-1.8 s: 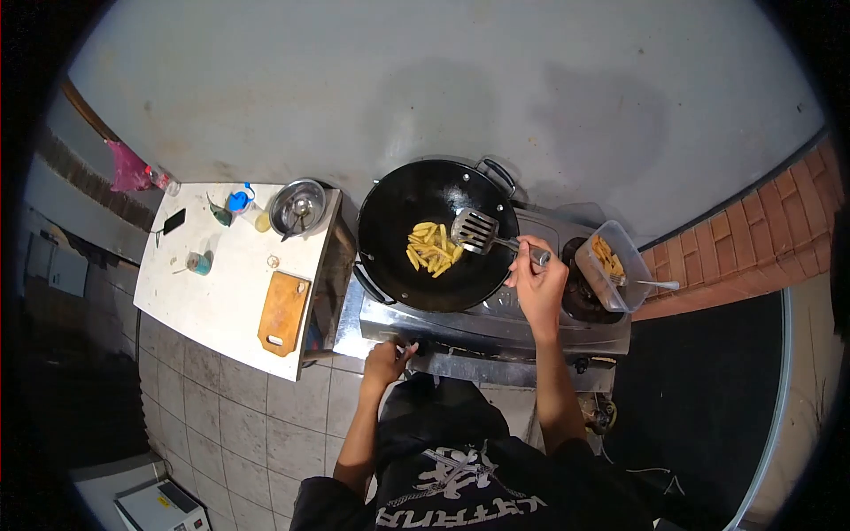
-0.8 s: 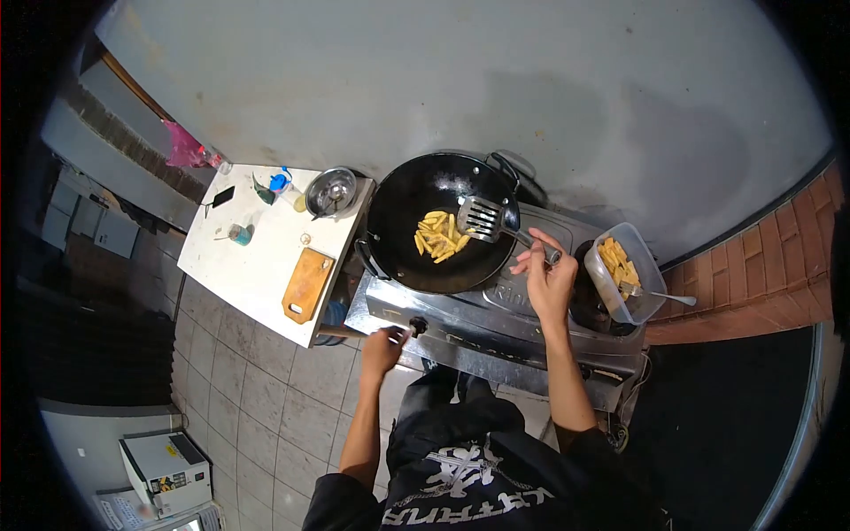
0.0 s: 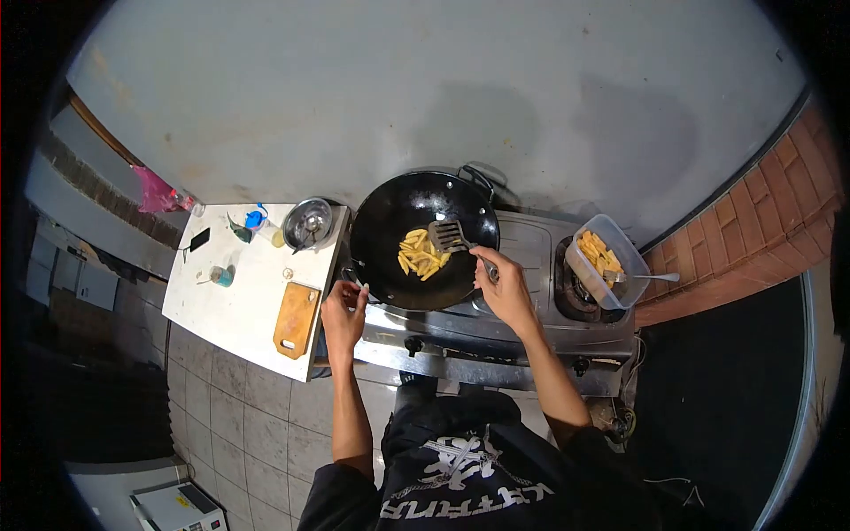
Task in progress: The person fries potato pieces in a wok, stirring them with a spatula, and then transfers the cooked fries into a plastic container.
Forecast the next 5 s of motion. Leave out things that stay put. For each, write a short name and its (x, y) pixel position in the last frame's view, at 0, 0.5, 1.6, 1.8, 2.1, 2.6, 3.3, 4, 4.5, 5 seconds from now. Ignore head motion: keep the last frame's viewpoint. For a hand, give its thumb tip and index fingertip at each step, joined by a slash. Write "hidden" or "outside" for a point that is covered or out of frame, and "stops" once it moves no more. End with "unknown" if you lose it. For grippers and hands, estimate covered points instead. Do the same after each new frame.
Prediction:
slotted metal spatula: (464, 247) (436, 252) (459, 233) (466, 226) (453, 235) (453, 247) (425, 234) (423, 233) (416, 252) (421, 270)
large bunch of fries: (421, 254) (417, 254) (409, 253) (409, 253) (407, 252) (408, 251) (384, 234) (387, 233) (381, 250) (386, 259)
left hand: (364, 286)/(354, 290) (353, 274)/(345, 282) (360, 281)/(347, 281) (361, 282)/(346, 281) (361, 282)/(347, 281) (359, 280)/(345, 280) (357, 281)/(342, 281) (359, 282)/(343, 283) (356, 283)/(337, 286) (362, 288)/(344, 291)
right hand: (476, 263)/(472, 249) (454, 272)/(452, 260) (457, 210)/(473, 218) (460, 201)/(474, 205) (453, 206)/(467, 213) (464, 215)/(470, 232) (450, 218)/(443, 219) (452, 222)/(443, 222) (449, 247)/(438, 246) (455, 281)/(445, 276)

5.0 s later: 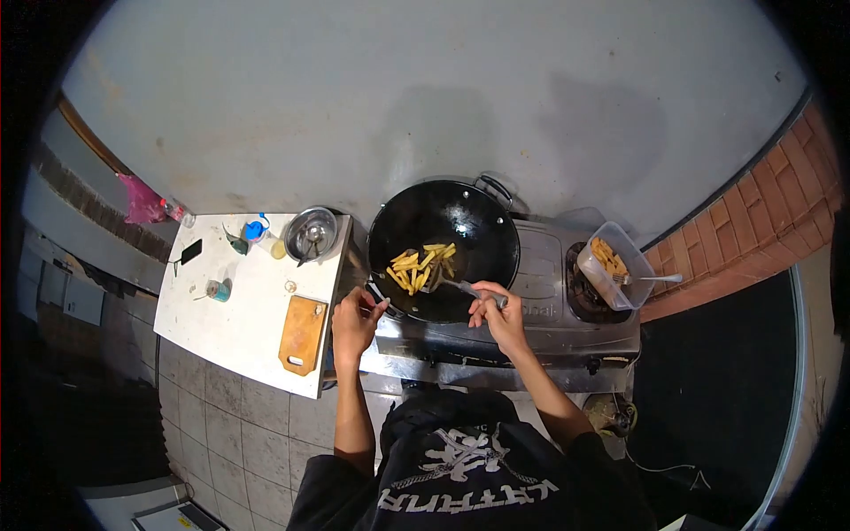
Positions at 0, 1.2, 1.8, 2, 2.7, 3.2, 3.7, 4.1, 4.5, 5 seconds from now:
slotted metal spatula: (448, 281) (450, 296) (450, 298) (451, 299) (449, 301) (452, 300) stops
right hand: (482, 291)/(471, 287) (472, 330)/(465, 315) (471, 334)/(467, 319) (471, 334)/(466, 320) (469, 337)/(465, 322) (473, 328)/(469, 316) stops

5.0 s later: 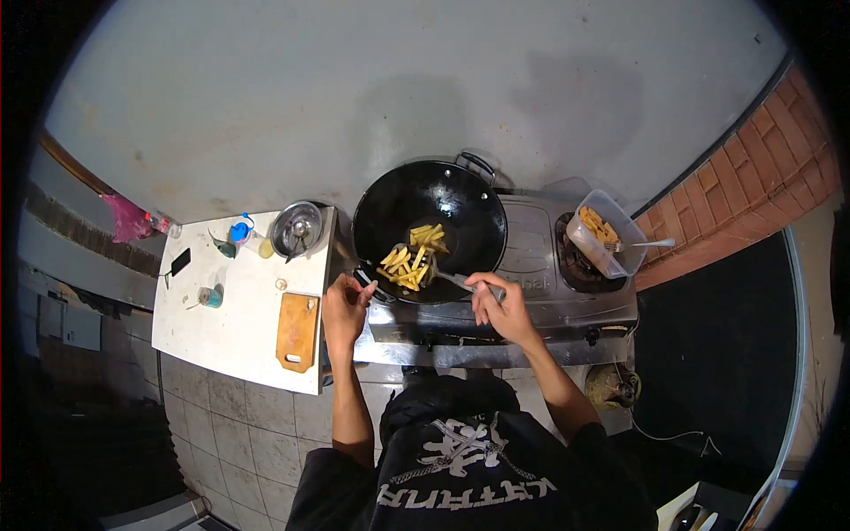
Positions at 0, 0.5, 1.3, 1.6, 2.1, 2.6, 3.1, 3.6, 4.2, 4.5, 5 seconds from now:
slotted metal spatula: (445, 276) (443, 269) (462, 261) (482, 253) (533, 247) (643, 235) (655, 236) (648, 236) (653, 217) (520, 218) (458, 215)
large bunch of fries: (405, 267) (403, 265) (417, 257) (433, 249) (475, 239) (594, 218) (614, 219) (603, 224) stops
left hand: (374, 284)/(357, 294) (372, 283)/(355, 295) (365, 278)/(349, 291) (373, 271)/(357, 285) (415, 257)/(398, 272) (483, 257)/(467, 268) (508, 271)/(493, 281) (497, 277)/(483, 286) (390, 273)/(382, 286) (376, 282)/(362, 284) (373, 285)/(357, 288)
right hand: (477, 284)/(464, 284) (481, 256)/(467, 266) (508, 244)/(492, 254) (532, 237)/(514, 246) (589, 233)/(569, 242) (685, 235)/(668, 237) (689, 241)/(675, 241) (654, 252)/(652, 244) (678, 251)/(672, 243) (568, 238)/(555, 230) (489, 230)/(481, 220)

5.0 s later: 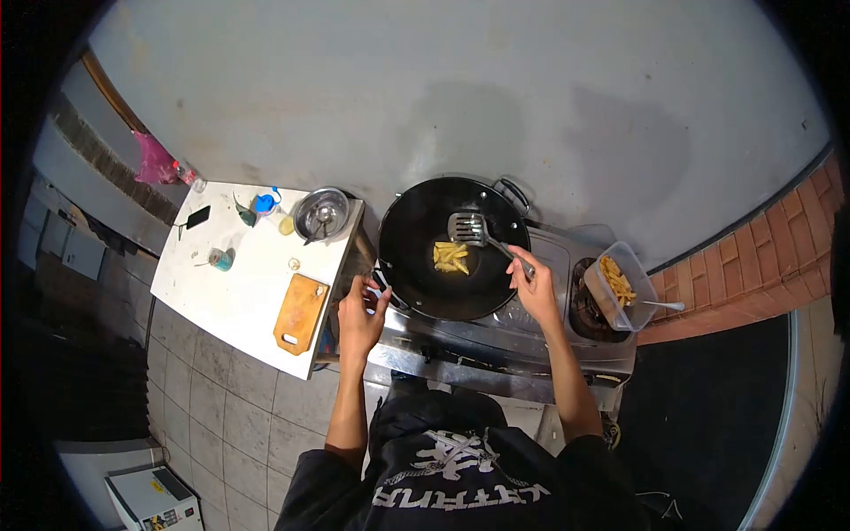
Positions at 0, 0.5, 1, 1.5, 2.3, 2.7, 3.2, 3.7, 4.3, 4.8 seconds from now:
slotted metal spatula: (486, 239) (514, 244) (496, 269) (467, 253) (442, 244) (442, 248) (440, 252) (440, 266) (446, 283) (448, 284)
small bunch of fries: (450, 258) (450, 258) (450, 258) (435, 249) (406, 238) (407, 240) (406, 242) (406, 253) (410, 262) (412, 262)
left hand: (390, 289)/(373, 289) (389, 289)/(372, 288) (394, 291)/(380, 289) (389, 292)/(375, 288) (386, 295)/(374, 291) (385, 297)/(374, 293) (385, 298)/(375, 294) (385, 298)/(375, 295) (392, 302)/(382, 300) (394, 304)/(383, 304)
right hand: (512, 260)/(507, 248) (534, 230)/(531, 236) (508, 246)/(511, 256) (492, 232)/(490, 250) (491, 230)/(478, 234) (489, 237)/(477, 242) (493, 239)/(480, 244) (493, 270)/(480, 270) (495, 293)/(480, 291) (505, 292)/(489, 290)

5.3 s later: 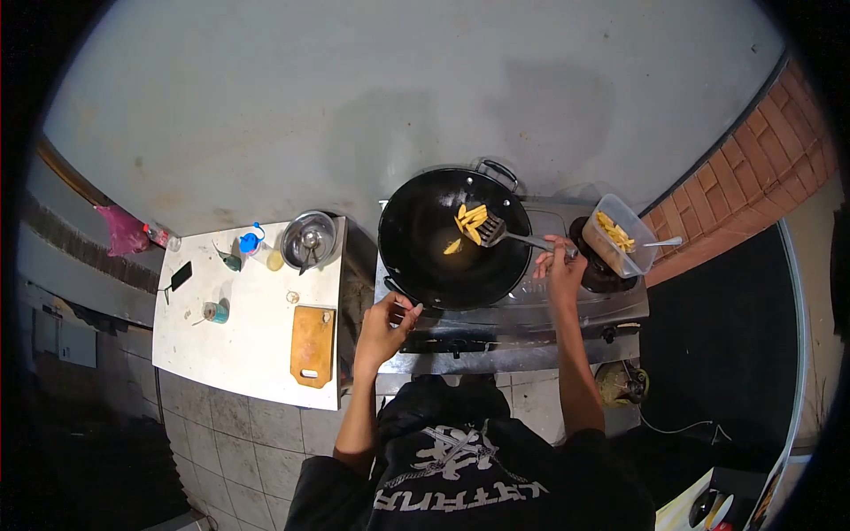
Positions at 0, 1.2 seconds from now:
slotted metal spatula: (507, 235) (476, 267)
small bunch of fries: (470, 222) (436, 270)
left hand: (419, 308)/(408, 312) (408, 322)/(398, 326)
right hand: (558, 236)/(544, 239) (523, 253)/(510, 256)

